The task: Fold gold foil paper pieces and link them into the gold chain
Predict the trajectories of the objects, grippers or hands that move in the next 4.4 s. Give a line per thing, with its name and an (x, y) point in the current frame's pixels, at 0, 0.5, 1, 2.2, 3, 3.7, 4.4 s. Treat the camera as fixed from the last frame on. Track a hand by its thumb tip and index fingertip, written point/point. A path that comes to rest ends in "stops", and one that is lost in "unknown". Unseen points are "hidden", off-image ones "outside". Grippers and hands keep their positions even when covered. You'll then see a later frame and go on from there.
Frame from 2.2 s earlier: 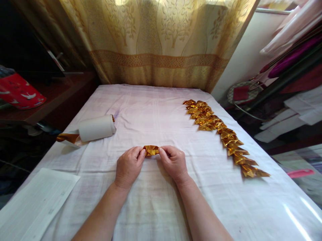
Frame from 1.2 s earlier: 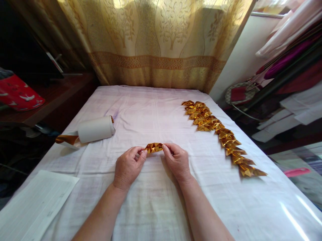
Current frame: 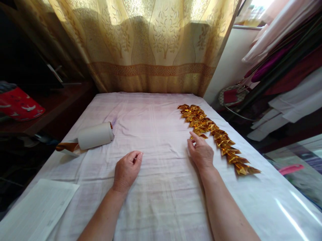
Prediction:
gold foil sheet with white back: hidden hidden hidden (99, 134) (151, 153) (150, 152) (152, 155)
left hand: (140, 154)/(141, 157) (140, 154)/(142, 157) (140, 154)/(141, 157) (104, 144)/(96, 135) (153, 161)/(147, 155) (151, 162)/(146, 153) (145, 167)/(152, 162)
right hand: (191, 140)/(191, 134) (192, 140)/(192, 136) (193, 140)/(192, 139) (189, 140)/(187, 139) (182, 142)/(178, 136) (164, 161)/(151, 151) (164, 163)/(153, 155)

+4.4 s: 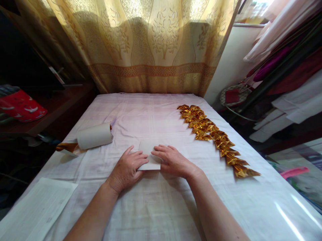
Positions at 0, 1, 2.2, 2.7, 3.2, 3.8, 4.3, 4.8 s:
gold foil sheet with white back: (150, 156) (153, 163) (152, 165) (151, 165) (150, 163) (148, 158) stops
left hand: (142, 167)/(149, 162) (145, 162)/(146, 156) (145, 161)/(148, 155) (145, 161)/(148, 154) (142, 157)/(142, 157) (139, 153)/(138, 152) stops
right hand: (161, 164)/(151, 156) (159, 155)/(159, 150) (156, 159)/(157, 155) (156, 159)/(157, 158) (157, 158)/(155, 151) (156, 148)/(157, 154) (157, 151)/(154, 153) (158, 152)/(155, 156)

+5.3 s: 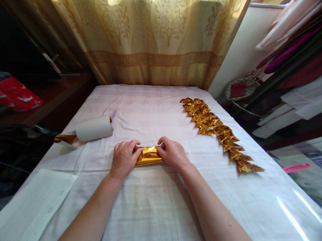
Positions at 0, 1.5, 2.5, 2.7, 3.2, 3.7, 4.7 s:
gold foil sheet with white back: (149, 156) (145, 157) (149, 156) (149, 156) (148, 157) (142, 156) (148, 156)
left hand: (139, 149)/(140, 145) (145, 160)/(142, 153) (150, 162)/(143, 153) (146, 163)/(142, 154) (135, 164)/(141, 151) (136, 165)/(140, 150) (142, 163)/(141, 152)
right hand: (159, 148)/(157, 146) (149, 159)/(151, 159) (160, 163)/(160, 161) (162, 162)/(160, 160) (164, 158)/(160, 160) (139, 157)/(143, 143) unknown

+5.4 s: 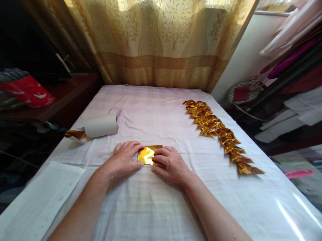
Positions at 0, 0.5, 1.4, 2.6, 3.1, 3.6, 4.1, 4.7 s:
left hand: (140, 162)/(144, 149) (147, 163)/(148, 159) (142, 156)/(141, 156) (141, 154)/(140, 151) (141, 154)/(140, 150) (141, 154)/(141, 150) (141, 154)/(141, 149) (146, 159)/(151, 157)
right hand: (153, 165)/(153, 162) (153, 161)/(153, 161) (160, 154)/(163, 159) (160, 153)/(163, 157) (159, 154)/(161, 156) (160, 153)/(161, 157) (161, 153)/(161, 154) (157, 155)/(158, 155)

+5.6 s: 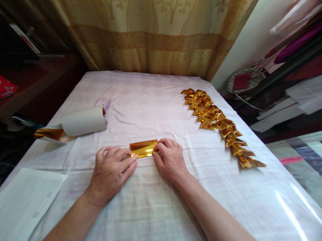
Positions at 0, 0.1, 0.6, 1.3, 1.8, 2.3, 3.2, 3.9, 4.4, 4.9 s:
gold foil sheet with white back: (143, 149) (143, 148) (143, 148) (145, 148) (143, 150) (144, 151) (145, 149) (143, 160) (132, 164) (136, 156)
left hand: (134, 161)/(138, 159) (134, 161)/(137, 159) (133, 160)/(137, 159) (148, 167)/(154, 156) (128, 171)/(136, 159) (131, 168)/(137, 160) (131, 166)/(136, 158) (127, 168)/(120, 147) (121, 159)/(116, 145) (142, 178)/(142, 164)
right hand: (156, 151)/(154, 152) (156, 150)/(155, 152) (138, 171)/(136, 153) (150, 170)/(152, 152) (151, 170)/(153, 152) (150, 167)/(153, 148) (160, 153)/(158, 146) (160, 157)/(157, 148) (148, 169)/(143, 154) (142, 170)/(144, 148)

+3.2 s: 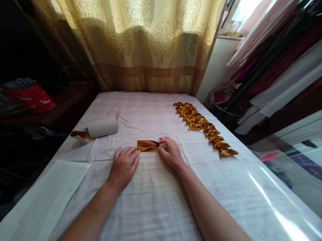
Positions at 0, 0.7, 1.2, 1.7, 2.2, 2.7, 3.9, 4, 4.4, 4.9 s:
gold foil sheet with white back: (148, 146) (147, 149) (139, 154) (143, 146) (143, 151) (144, 152) (149, 154) stops
left hand: (138, 157)/(141, 152) (136, 154)/(131, 141) (131, 149)/(127, 141) (147, 161)/(146, 152) (140, 157)/(143, 155) (135, 157)/(140, 155) (140, 160)/(139, 157) (140, 161)/(141, 153) (154, 173)/(155, 164) (153, 172)/(154, 164)
right hand: (160, 148)/(157, 143) (159, 146)/(157, 141) (151, 158)/(147, 147) (147, 155)/(148, 142) (153, 153)/(150, 139) (152, 157)/(149, 158) (156, 157)/(159, 159) stops

